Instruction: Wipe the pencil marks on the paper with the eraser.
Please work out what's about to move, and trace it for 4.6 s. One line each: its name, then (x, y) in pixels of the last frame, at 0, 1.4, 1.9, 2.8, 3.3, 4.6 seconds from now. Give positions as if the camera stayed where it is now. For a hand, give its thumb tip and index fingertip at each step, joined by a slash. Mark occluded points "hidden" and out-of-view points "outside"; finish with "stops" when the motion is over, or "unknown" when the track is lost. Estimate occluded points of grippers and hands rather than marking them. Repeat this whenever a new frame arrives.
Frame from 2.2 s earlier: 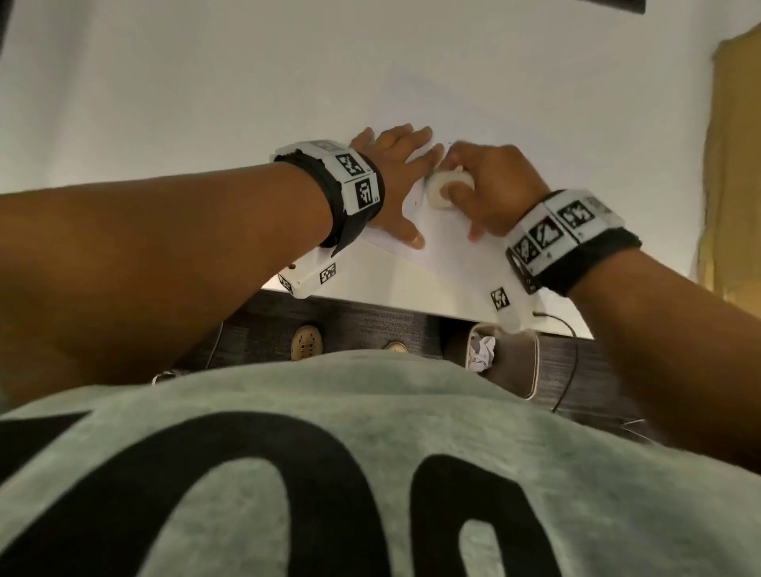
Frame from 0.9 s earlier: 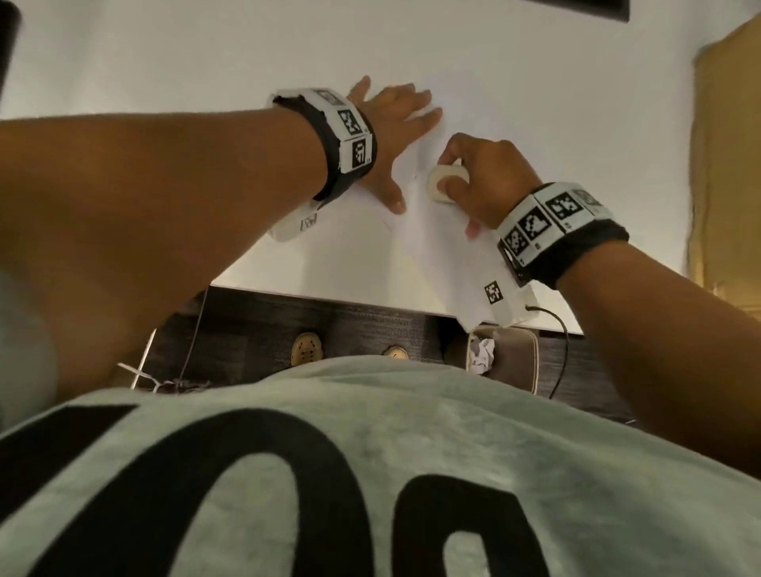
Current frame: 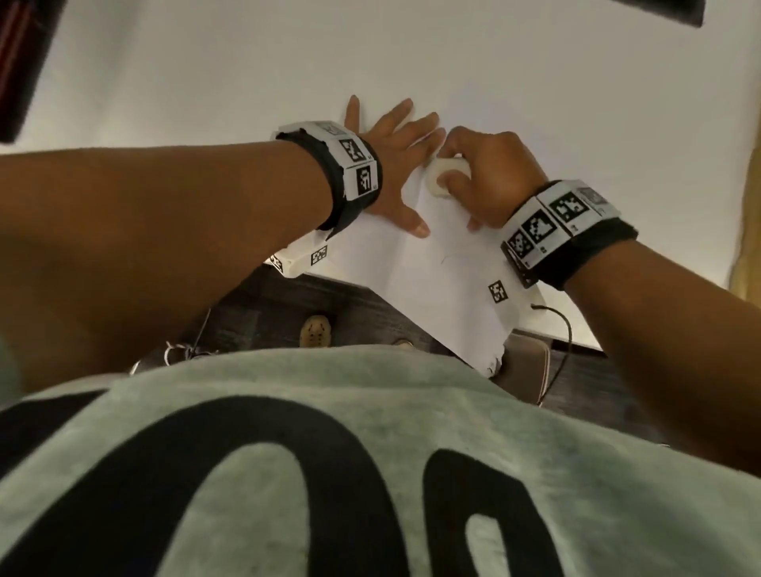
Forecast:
white eraser: (446, 175) (447, 175) (459, 211) (455, 170) (461, 154) (457, 183)
white sheet of paper: (442, 226) (441, 218) (455, 215) (480, 167) stops
left hand: (432, 233)/(440, 127) (431, 230)/(443, 121) (427, 223)/(444, 115) (440, 216)/(438, 109) stops
right hand: (445, 171)/(440, 162) (443, 166)/(443, 165) (458, 201)/(453, 199) (451, 160)/(454, 156) (460, 150)/(463, 147) (455, 177)/(454, 175)

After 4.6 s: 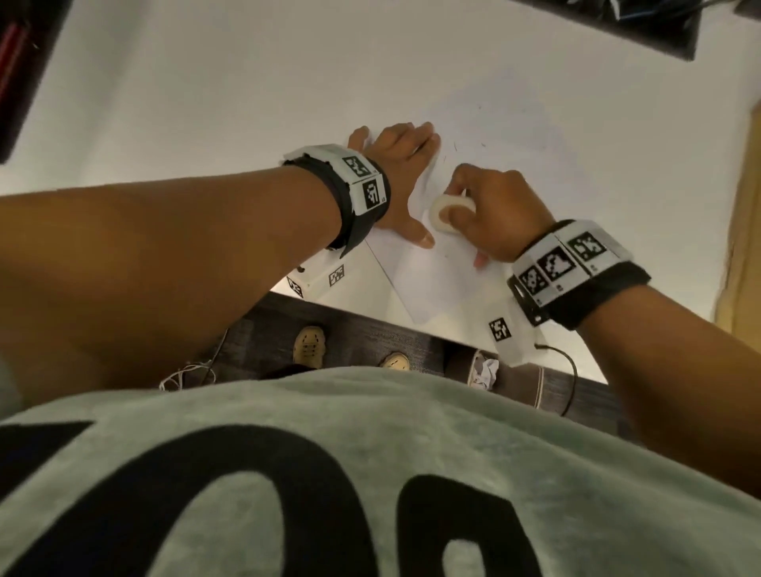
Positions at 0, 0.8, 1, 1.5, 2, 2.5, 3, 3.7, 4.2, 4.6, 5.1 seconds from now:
white eraser: (449, 212) (475, 196) (495, 196) (484, 221) (497, 200) (508, 181) (494, 216) (494, 210) (505, 185) (508, 179) (488, 204)
white sheet of paper: (473, 193) (475, 193) (475, 193) (459, 201) (454, 199) (456, 197) (456, 196) (457, 197) (458, 196) (457, 186) (454, 204)
left hand: (432, 242)/(431, 133) (437, 245)/(435, 139) (441, 223)/(440, 167) (454, 250)/(477, 147) (458, 249)/(479, 147) (461, 247)/(479, 144) (460, 246)/(477, 143) (461, 247)/(477, 144) (462, 247)/(478, 142) (435, 233)/(477, 130) (449, 250)/(459, 146)
right hand: (447, 205)/(446, 203) (477, 185)/(479, 185) (491, 190)/(494, 184) (481, 216)/(487, 213) (492, 197)/(498, 196) (498, 177)/(505, 178) (484, 211)/(495, 212) (484, 204)/(493, 205) (497, 179)/(506, 181) (503, 173)/(512, 174) (480, 198)/(489, 194)

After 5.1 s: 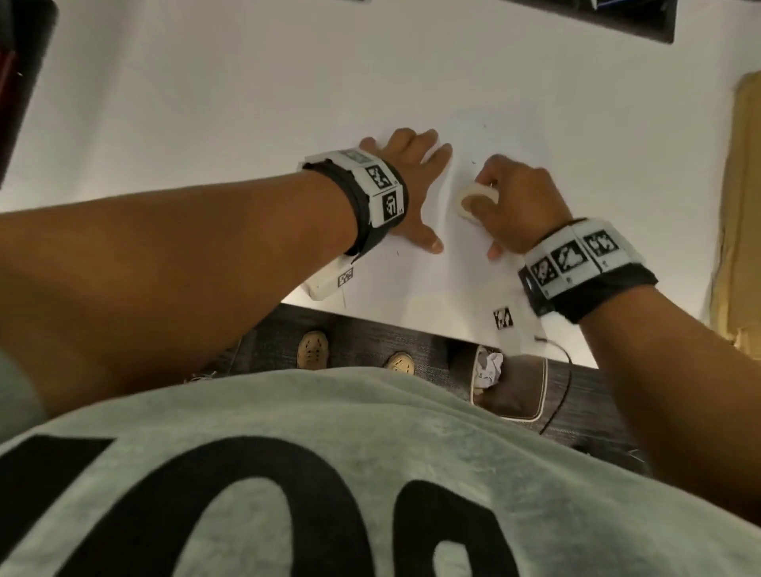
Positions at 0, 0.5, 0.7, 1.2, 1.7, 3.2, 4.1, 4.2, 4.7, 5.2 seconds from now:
white eraser: (476, 200) (481, 182) (481, 196) (486, 180) (486, 178) (494, 195) (495, 216) (504, 204) (476, 213) (493, 206)
white sheet of paper: (442, 202) (443, 203) (443, 202) (440, 201) (440, 203) (436, 204) (451, 200) (456, 198) (447, 187) (441, 190)
left hand: (440, 248)/(443, 144) (440, 248)/(450, 143) (439, 247)/(449, 143) (447, 248)/(456, 144) (461, 249)/(462, 148) (463, 244)/(463, 144) (463, 230)/(459, 139) (442, 219)/(458, 136) (423, 251)/(461, 156) (443, 258)/(465, 162)
right hand: (468, 194)/(476, 190) (476, 180)/(483, 179) (473, 192)/(478, 189) (480, 174)/(486, 173) (484, 172)/(487, 172) (486, 191)/(492, 192) (488, 211)/(492, 212) (498, 197)/(501, 194) (467, 208)/(472, 210) (487, 196)/(491, 198)

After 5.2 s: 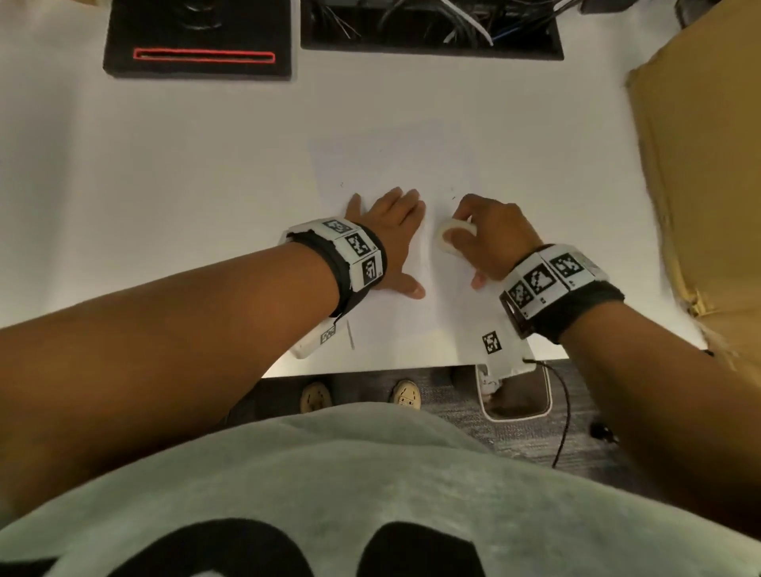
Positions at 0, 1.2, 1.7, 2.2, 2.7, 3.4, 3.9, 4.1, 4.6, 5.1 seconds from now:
white eraser: (455, 234) (447, 232) (448, 234) (447, 246) (455, 234) (475, 228) (471, 237) (471, 234) (460, 218) (456, 228)
white sheet of paper: (404, 231) (403, 228) (405, 228) (409, 225) (409, 225) (427, 212) (446, 207) stops
left hand: (423, 292)/(419, 201) (428, 299)/(423, 198) (429, 297)/(422, 197) (430, 296)/(422, 194) (432, 294)/(422, 194) (409, 278)/(428, 187) (443, 276)/(440, 192) (444, 278)/(440, 191) (445, 278)/(437, 186) (446, 277)/(437, 186)
right hand: (447, 227)/(451, 228) (443, 227)/(445, 225) (442, 228)/(447, 229) (443, 239)/(448, 239) (448, 230)/(453, 230) (469, 226)/(472, 223) (464, 236)/(467, 229) (466, 233)/(467, 225) (460, 215)/(458, 210) (453, 225)/(450, 219)

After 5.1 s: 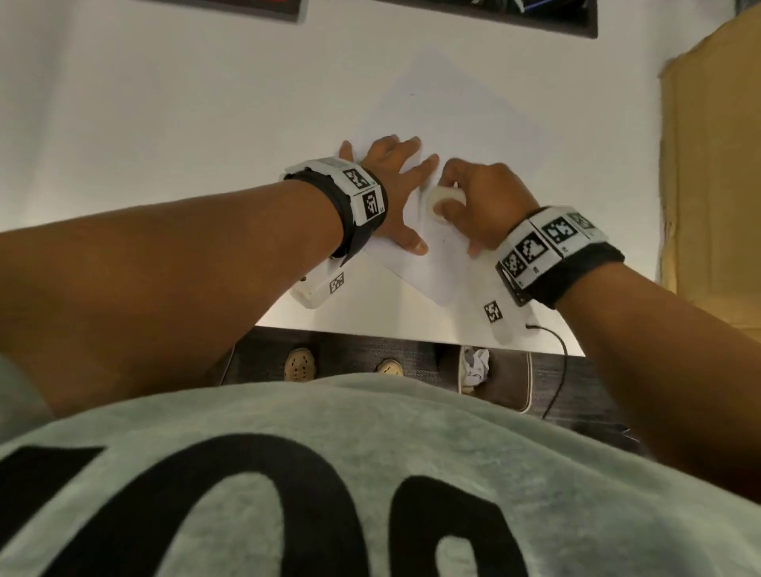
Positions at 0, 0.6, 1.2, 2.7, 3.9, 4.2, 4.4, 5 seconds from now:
white eraser: (444, 201) (463, 209) (466, 225) (474, 195) (472, 241) (478, 214) (477, 215) (476, 227)
white sheet of paper: (440, 173) (436, 177) (409, 177) (406, 173) (401, 178) (369, 212) (366, 224) (366, 227)
left hand: (426, 251)/(433, 155) (428, 258)/(428, 158) (428, 266)/(451, 178) (431, 271)/(455, 173) (438, 267)/(441, 167) (420, 261)/(433, 175) (427, 278)/(457, 188) (430, 277)/(456, 184)
right hand: (440, 197)/(439, 190) (459, 204)/(462, 199) (459, 225)/(468, 219) (470, 195)/(471, 187) (464, 239)/(468, 236) (470, 213)/(472, 207) (472, 213)/(480, 211) (469, 224)/(476, 220)

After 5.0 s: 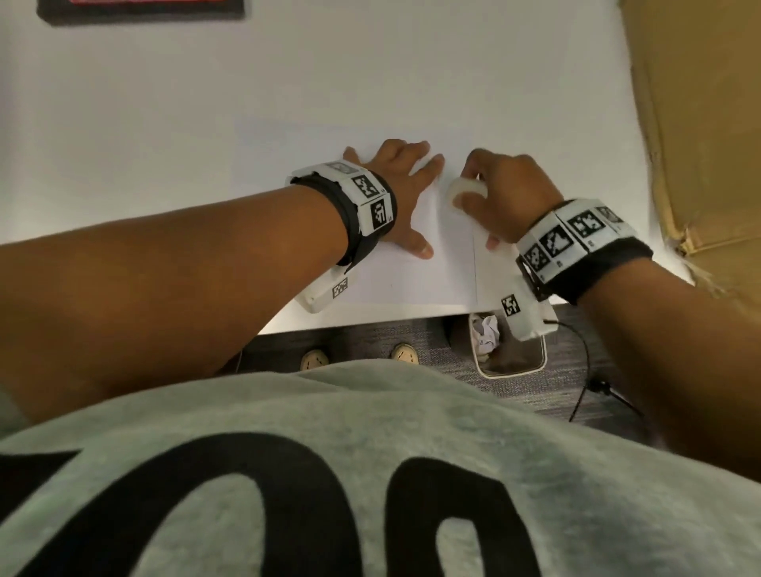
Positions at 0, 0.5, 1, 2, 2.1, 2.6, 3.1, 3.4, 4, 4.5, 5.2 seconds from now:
white eraser: (466, 193) (455, 220) (467, 182) (459, 183) (456, 217) (467, 181) (462, 202) (459, 200) (450, 213) (444, 149) (427, 176)
white sheet of paper: (357, 214) (355, 214) (357, 214) (364, 227) (363, 223) (369, 228) (369, 225) (369, 225) (369, 224) (384, 229) (386, 227)
left hand: (430, 252)/(437, 154) (432, 251)/(436, 152) (434, 251)/(436, 152) (420, 247)/(443, 161) (419, 247)/(441, 159) (424, 244)/(441, 155) (424, 243)/(439, 152) (425, 241)/(439, 152) (428, 241)/(437, 148) (402, 211)/(364, 139) (400, 212)/(390, 121)
right hand: (458, 191)/(465, 186) (451, 220)/(452, 214) (461, 181)/(463, 176) (455, 186)/(455, 177) (451, 217)/(451, 209) (465, 179)/(463, 174) (456, 202)/(456, 198) (451, 201)/(452, 197) (442, 214)/(443, 209) (437, 151)/(439, 142) (420, 176)/(421, 171)

